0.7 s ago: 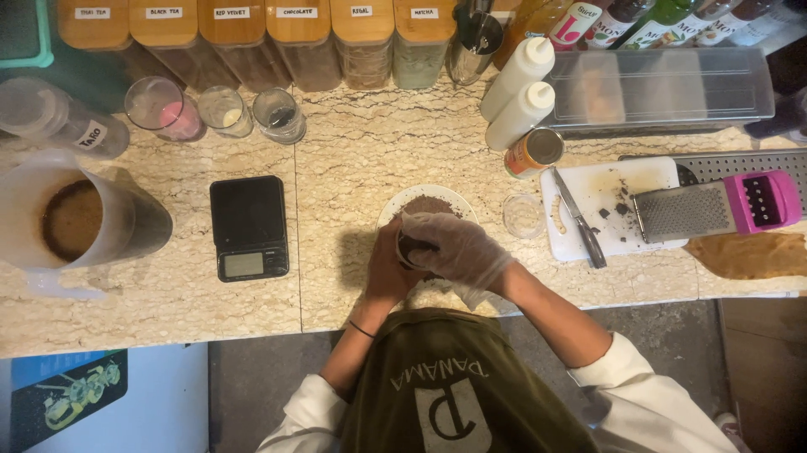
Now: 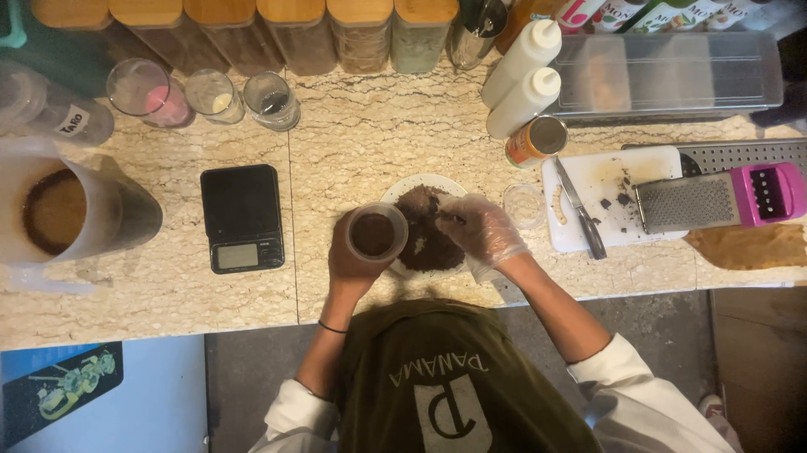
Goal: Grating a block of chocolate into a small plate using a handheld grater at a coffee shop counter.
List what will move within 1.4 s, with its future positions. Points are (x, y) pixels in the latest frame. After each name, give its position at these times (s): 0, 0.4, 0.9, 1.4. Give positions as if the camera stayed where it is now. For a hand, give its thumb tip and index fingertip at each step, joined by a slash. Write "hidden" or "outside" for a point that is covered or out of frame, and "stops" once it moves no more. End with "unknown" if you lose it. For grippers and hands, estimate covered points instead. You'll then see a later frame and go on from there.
clear plastic cup of chocolate drink: (376, 233) (361, 231) (353, 234) (352, 232)
left hand: (399, 245)/(359, 206) (390, 241)/(339, 208) (391, 240)/(334, 208) (385, 239)/(332, 206)
right hand: (439, 228)/(440, 211) (420, 245)/(443, 194) (405, 222)/(422, 196) (402, 236)/(413, 217)

